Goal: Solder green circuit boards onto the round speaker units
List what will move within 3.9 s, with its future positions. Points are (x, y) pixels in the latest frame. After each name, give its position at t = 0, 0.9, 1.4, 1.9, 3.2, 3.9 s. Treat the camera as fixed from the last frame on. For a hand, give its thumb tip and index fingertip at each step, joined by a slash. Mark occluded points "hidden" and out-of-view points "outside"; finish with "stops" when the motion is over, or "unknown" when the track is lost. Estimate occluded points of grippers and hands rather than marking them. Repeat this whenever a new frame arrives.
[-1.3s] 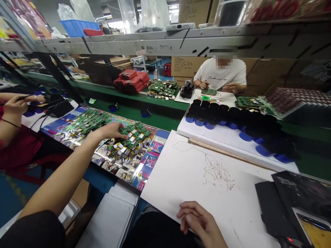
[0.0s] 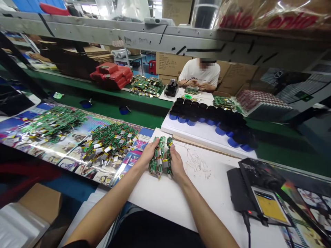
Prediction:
green circuit board panel with batteries: (161, 156) (159, 155) (159, 158) (159, 163) (158, 161) (158, 156)
left hand: (161, 137)/(161, 148) (154, 131)/(156, 145) (154, 137)/(151, 144) (148, 144)/(145, 145) (158, 152)/(157, 147) (146, 171)/(151, 160)
right hand: (171, 145)/(161, 150) (165, 144)/(163, 154) (169, 141)/(167, 145) (175, 139)/(171, 148) (174, 126)/(171, 134) (163, 132)/(168, 139)

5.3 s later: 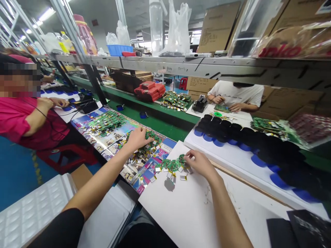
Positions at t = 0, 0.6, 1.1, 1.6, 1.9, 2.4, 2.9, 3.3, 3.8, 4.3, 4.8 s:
green circuit board panel with batteries: (148, 141) (160, 137) (182, 164) (179, 167) (184, 172) (183, 168) (181, 166) (183, 166) (182, 168) (176, 170) (179, 162)
left hand: (155, 140)/(150, 137) (158, 136)/(156, 132) (181, 152)/(184, 158) (173, 154)/(176, 155) (181, 155)/(186, 165) (182, 149)/(186, 156) (181, 148)/(175, 159) (184, 153)/(179, 159) (189, 153)/(180, 162) (171, 170)/(168, 166) (175, 160)/(172, 163)
right hand: (183, 158)/(185, 159) (172, 147)/(165, 150) (190, 158)/(181, 162) (190, 165)/(192, 175) (190, 161)/(184, 169) (190, 156)/(184, 161) (190, 153)/(187, 161) (190, 155)/(188, 160) (194, 151)/(190, 163) (178, 166)/(177, 158) (179, 150)/(185, 150)

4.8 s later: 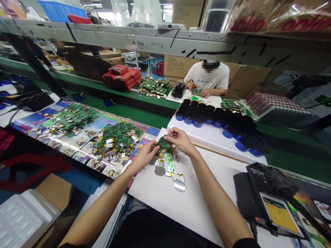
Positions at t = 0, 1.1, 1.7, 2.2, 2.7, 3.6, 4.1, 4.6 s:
green circuit board panel with batteries: (164, 148) (168, 154) (166, 153) (161, 155) (157, 153) (159, 156) stops
green circuit board panel with batteries: hidden hidden (122, 134) (125, 135) (128, 127) (194, 177) (200, 179) (194, 171)
left hand: (161, 146)/(158, 150) (172, 144)/(175, 141) (172, 139)/(169, 150) (140, 131)/(136, 129) (133, 125)/(124, 121) (194, 162)/(189, 169) (194, 157)/(190, 168) (191, 147)/(187, 161)
right hand: (164, 136)/(169, 136) (174, 150)/(175, 150) (172, 140)/(172, 151) (170, 149)/(168, 149) (154, 138)/(152, 140) (210, 178)/(208, 188) (206, 163)/(201, 176) (204, 153)/(193, 165)

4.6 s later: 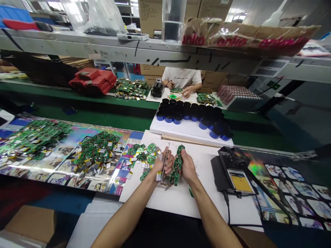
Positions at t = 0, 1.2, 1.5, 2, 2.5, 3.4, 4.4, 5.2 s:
green circuit board panel with batteries: (173, 165) (156, 150) (158, 151) (183, 174) (175, 157) (192, 177) (160, 157) (148, 154)
left hand: (171, 144)/(170, 157) (156, 137)/(150, 146) (155, 142)/(145, 150) (174, 169)/(178, 161) (169, 159)/(171, 150) (160, 149)/(158, 147) (164, 151)/(159, 150) (108, 139)/(99, 136)
right hand: (182, 147)/(175, 159) (162, 138)/(162, 146) (162, 136)/(163, 148) (184, 190)/(185, 183) (179, 167)/(176, 169) (192, 191)/(196, 185) (165, 152)/(165, 155) (151, 144)/(150, 147)

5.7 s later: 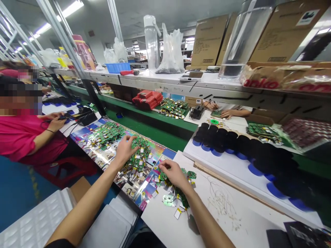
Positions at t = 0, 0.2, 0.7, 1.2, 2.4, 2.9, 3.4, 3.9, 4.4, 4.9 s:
green circuit board panel with batteries: (140, 149) (137, 153) (157, 154) (179, 154) (188, 153) (193, 151) (185, 152) (189, 151) (201, 158) (194, 156)
left hand: (138, 145)/(136, 138) (134, 144)/(129, 135) (158, 149)/(155, 146) (174, 141)/(176, 149) (178, 141)/(176, 151) (190, 160)/(183, 165) (183, 144)/(183, 149) (186, 143)/(183, 153) (188, 162)/(182, 163) (185, 148)/(188, 153)
right hand: (160, 165)/(158, 168) (154, 161)/(153, 159) (169, 145)/(166, 153) (187, 143)/(179, 148) (195, 144)/(197, 152) (190, 145)/(193, 154) (186, 146)/(184, 150) (182, 151)/(187, 156) (197, 146)/(199, 153) (193, 150)/(196, 154)

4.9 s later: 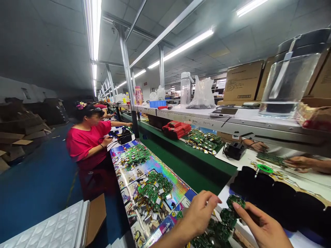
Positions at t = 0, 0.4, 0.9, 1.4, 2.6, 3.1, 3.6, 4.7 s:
green circuit board panel with batteries: (232, 214) (236, 211) (223, 213) hidden hidden hidden hidden hidden
green circuit board panel with batteries: hidden hidden (154, 189) (156, 185) (168, 175) (252, 211) (265, 210) (263, 212)
left hand: (217, 197)/(222, 207) (242, 205)/(233, 217) (229, 210)/(217, 218) (179, 206)/(175, 188) (171, 164)/(160, 167) (237, 185)/(231, 187) (251, 189)/(247, 192) (239, 180)/(240, 199)
right hand: (230, 204)/(236, 213) (238, 202)/(239, 213) (225, 199)/(229, 217) (225, 220)/(224, 228) (216, 212)/(212, 205) (265, 197)/(248, 205) unknown

